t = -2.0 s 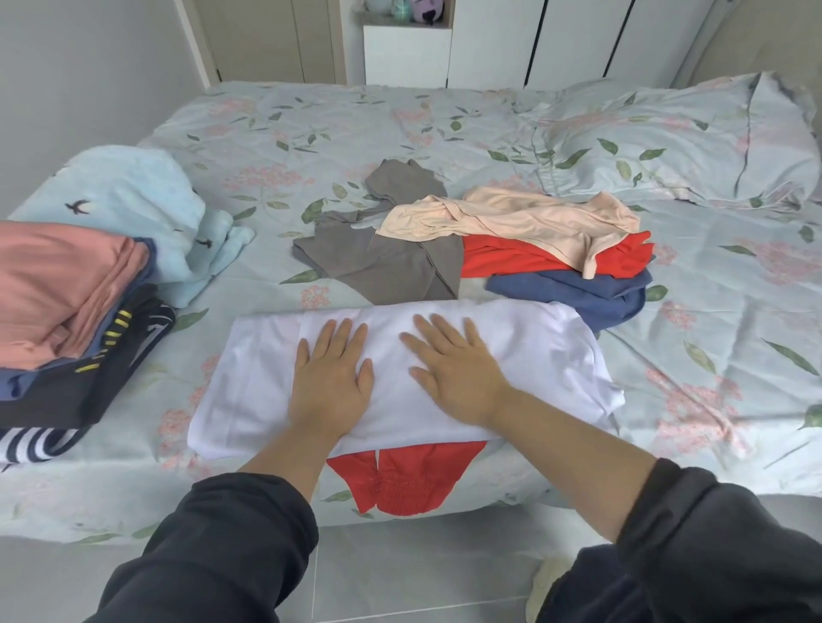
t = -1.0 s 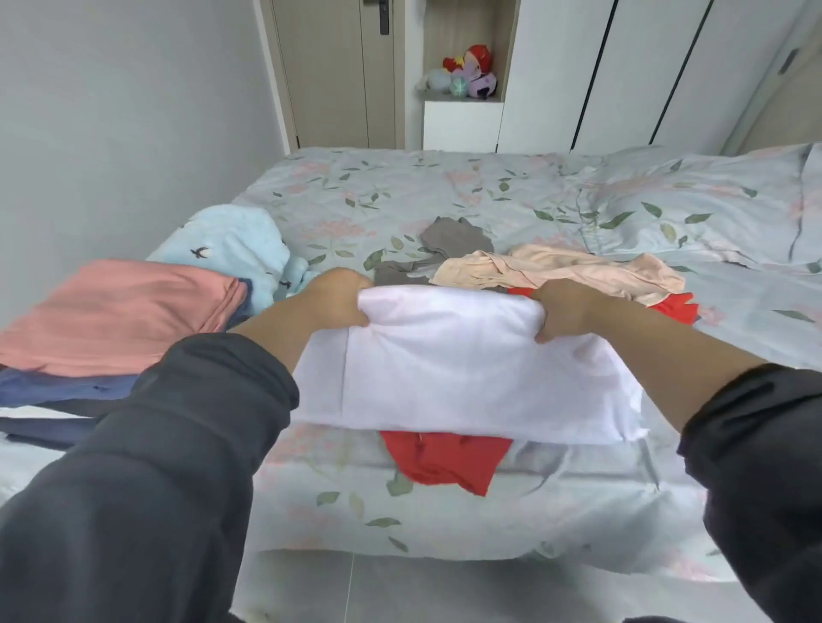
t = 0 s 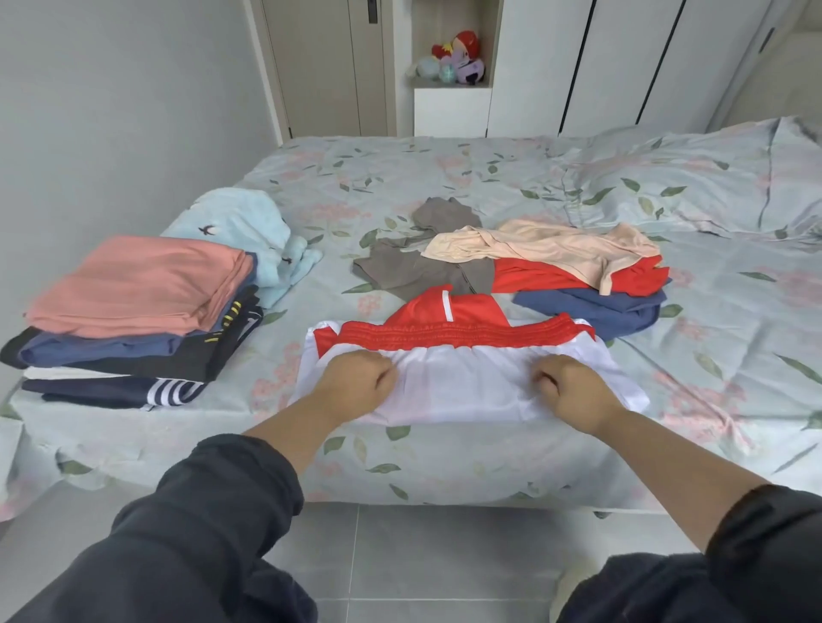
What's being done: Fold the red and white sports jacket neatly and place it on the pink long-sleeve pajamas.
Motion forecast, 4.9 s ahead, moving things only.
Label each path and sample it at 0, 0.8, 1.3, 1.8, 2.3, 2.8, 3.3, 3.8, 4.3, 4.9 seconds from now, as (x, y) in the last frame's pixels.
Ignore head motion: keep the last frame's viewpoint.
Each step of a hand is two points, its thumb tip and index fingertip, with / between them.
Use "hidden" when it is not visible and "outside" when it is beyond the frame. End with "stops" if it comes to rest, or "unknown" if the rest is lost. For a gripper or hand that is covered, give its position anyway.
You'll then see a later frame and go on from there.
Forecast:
red and white sports jacket: (465, 370) (452, 363) (461, 379) (450, 381) (455, 377) (478, 361) (535, 363) (534, 352) (557, 363) (556, 368)
left hand: (392, 368)/(374, 384) (417, 295)/(412, 280) (384, 365)/(406, 362) (415, 369)/(412, 338) (326, 358)/(299, 361) (354, 322)/(360, 304) (551, 315)/(550, 300) (553, 373)/(570, 375) (559, 370)/(551, 330) (562, 381)/(555, 339)
right hand: (544, 379)/(545, 388) (478, 301)/(472, 286) (516, 347)/(506, 358) (455, 364)/(448, 334) (434, 376)/(437, 341) (430, 373)/(434, 345) (603, 319)/(570, 331) (564, 352)/(566, 352) (617, 343)/(616, 348) (602, 308)/(604, 318)

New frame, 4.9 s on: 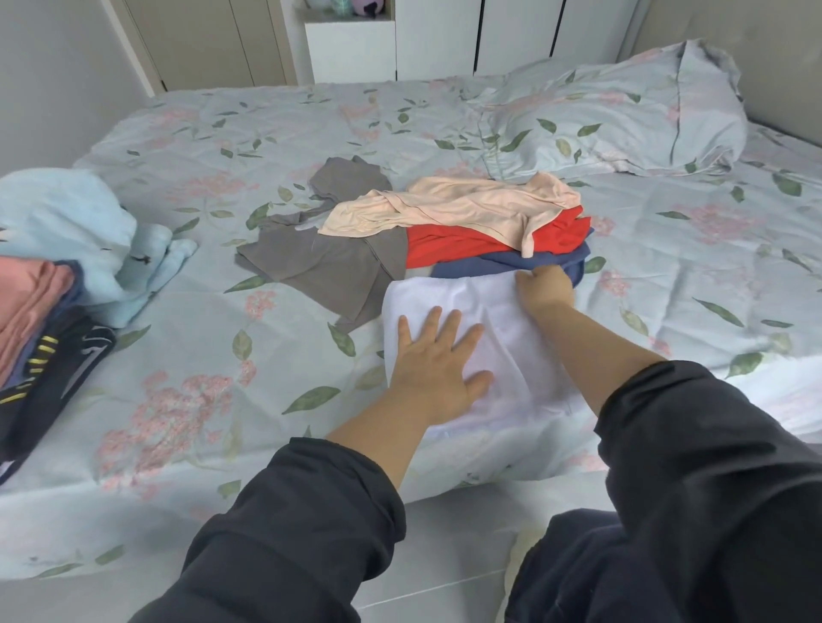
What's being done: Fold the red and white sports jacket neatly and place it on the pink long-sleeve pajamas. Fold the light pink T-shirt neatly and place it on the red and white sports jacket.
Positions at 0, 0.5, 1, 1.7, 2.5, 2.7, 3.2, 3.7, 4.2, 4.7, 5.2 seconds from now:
red and white sports jacket: (482, 349) (486, 352) (479, 349) (476, 351) (463, 322) (424, 286) (287, 205) (29, 214) (67, 287) (60, 300) outside
left hand: (486, 368)/(476, 319) (486, 366)/(476, 319) (468, 359)/(447, 307) (450, 353)/(450, 314) (451, 356)/(424, 301) (370, 327)/(363, 322) (38, 288)/(116, 290) outside outside outside (180, 273)/(161, 207)
right hand: (525, 273)/(529, 282) (546, 284)/(558, 297) (553, 313)/(558, 326) (519, 335)/(533, 311) (499, 324)/(500, 327) (432, 275)/(435, 276) (173, 194)/(190, 205) outside outside/(4, 214) outside (251, 272)/(261, 223)

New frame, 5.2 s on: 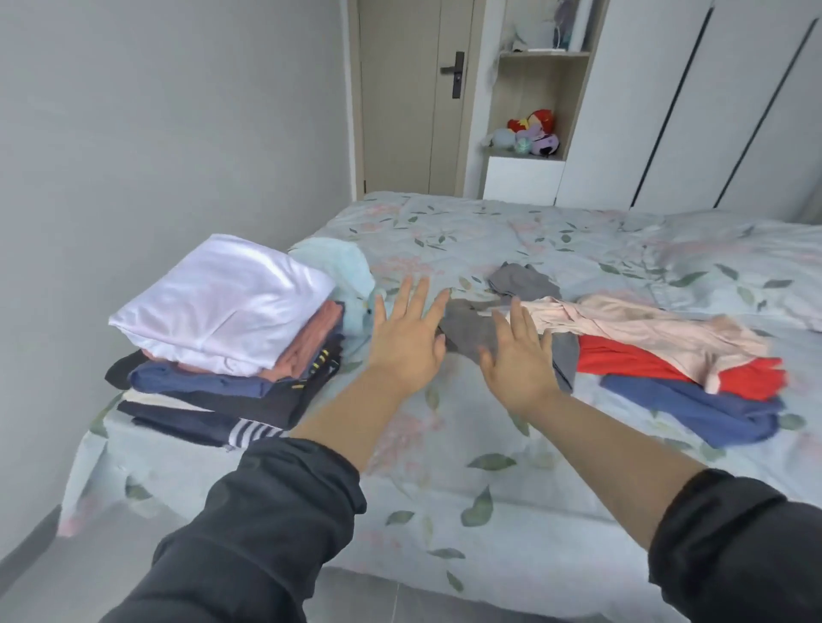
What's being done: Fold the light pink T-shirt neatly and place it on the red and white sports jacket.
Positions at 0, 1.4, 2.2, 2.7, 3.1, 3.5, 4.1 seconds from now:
light pink T-shirt: (649, 331) (658, 333) (628, 359) (622, 352) (694, 314) (637, 299) (649, 287)
left hand: (438, 331)/(441, 284) (537, 405)/(523, 376) (542, 405)/(524, 376) (543, 395)/(525, 365) (650, 264)/(639, 268) (701, 21)/(708, 61) outside/(689, 32)
right hand: (482, 342)/(495, 308) (613, 406)/(633, 418) (627, 408)/(651, 373) (649, 355)/(652, 370) (780, 151)/(755, 148) outside outside

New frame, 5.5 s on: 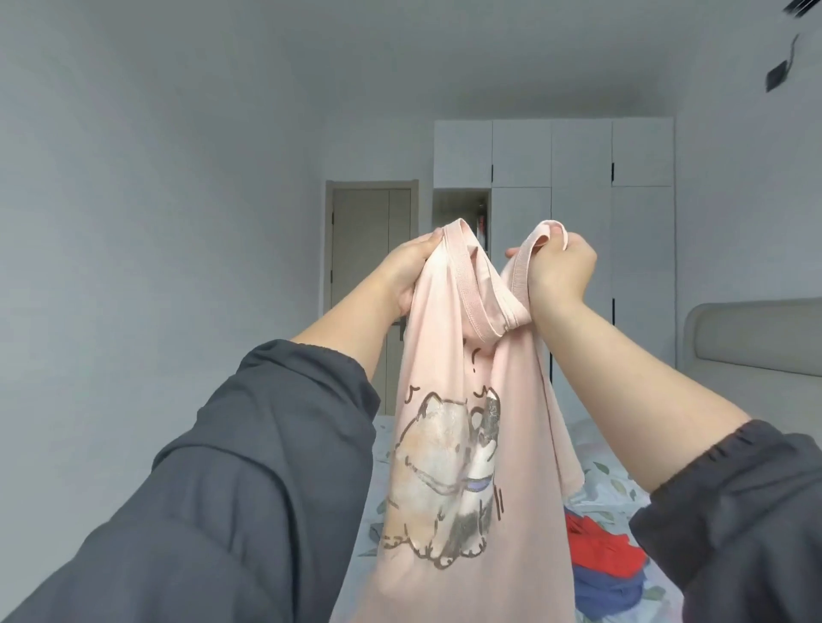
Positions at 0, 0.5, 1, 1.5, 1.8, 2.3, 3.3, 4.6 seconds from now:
light pink T-shirt: (469, 462) (474, 587) outside outside outside outside outside outside
left hand: (439, 237)/(457, 240) (360, 412)/(352, 432) (359, 492)/(356, 488) (448, 605)/(440, 576) (458, 622)/(447, 595) outside/(523, 617) stops
right hand: (557, 230)/(534, 240) (570, 393)/(568, 405) (553, 481)/(561, 491) (499, 602)/(500, 568) outside/(499, 607) outside outside outside

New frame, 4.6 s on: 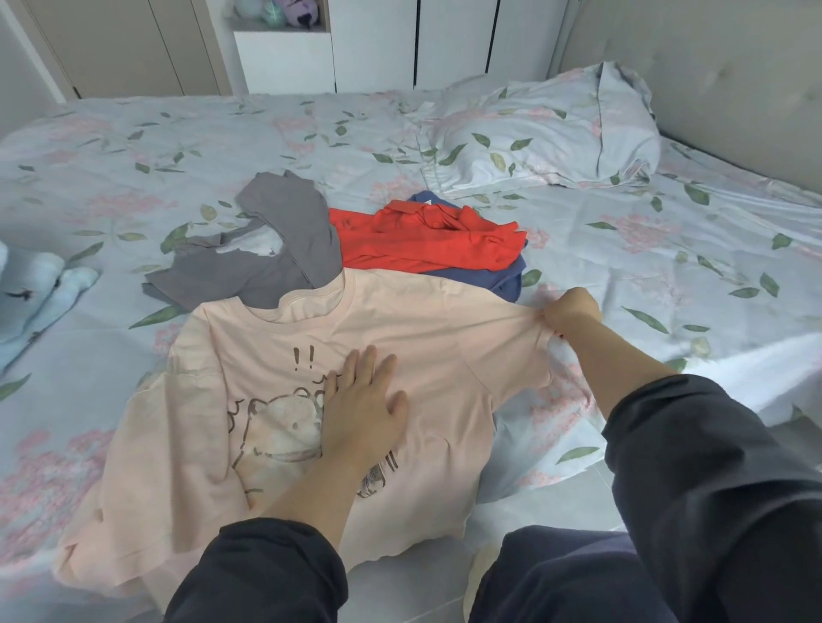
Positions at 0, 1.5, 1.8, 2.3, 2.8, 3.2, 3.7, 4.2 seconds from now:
light pink T-shirt: (315, 417) (340, 431) (318, 438) (319, 439) (319, 429) (319, 423) (311, 426) (321, 432)
left hand: (396, 389)/(390, 351) (166, 544)/(173, 496) outside outside (106, 391)/(95, 383) (69, 388)/(41, 389) outside (82, 444)/(103, 421)
right hand: (551, 309)/(555, 318) (277, 437)/(289, 391) (277, 437)/(289, 392) (277, 437)/(289, 391) (266, 428)/(284, 386) (263, 428)/(277, 382) (263, 423)/(278, 383) (281, 411)/(284, 384)

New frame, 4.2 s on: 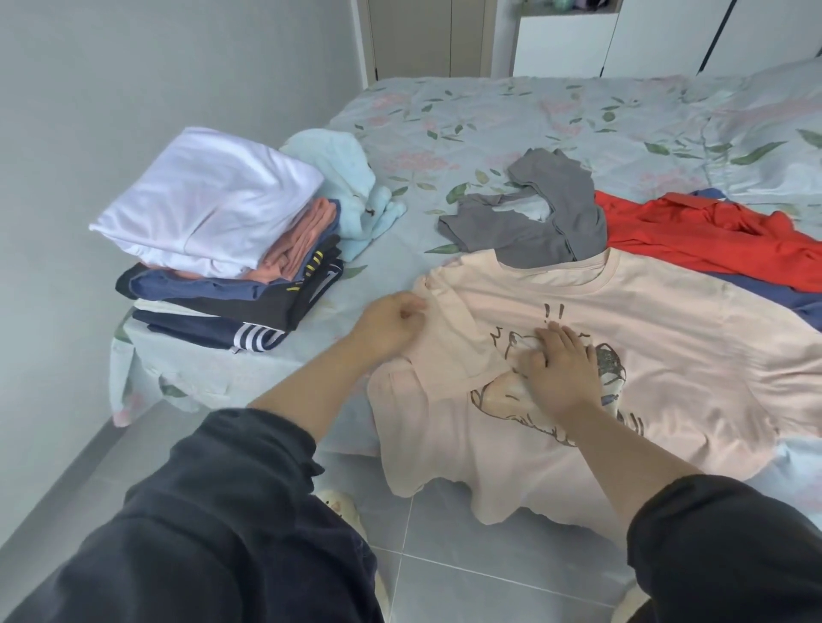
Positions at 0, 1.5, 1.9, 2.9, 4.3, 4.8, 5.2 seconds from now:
light pink T-shirt: (572, 379) (553, 384) (538, 383) (542, 379) stops
left hand: (414, 317)/(424, 308) (407, 357)/(421, 352) (388, 359)/(411, 357) (402, 353)/(414, 353) (408, 337)/(411, 341) (418, 358)/(398, 347) (366, 365)/(385, 348)
right hand: (536, 350)/(536, 330) (451, 281)/(465, 294) (490, 273)/(485, 277) (474, 295)/(472, 302) (472, 281)/(472, 284) (471, 253)/(481, 274) (473, 298)/(484, 271)

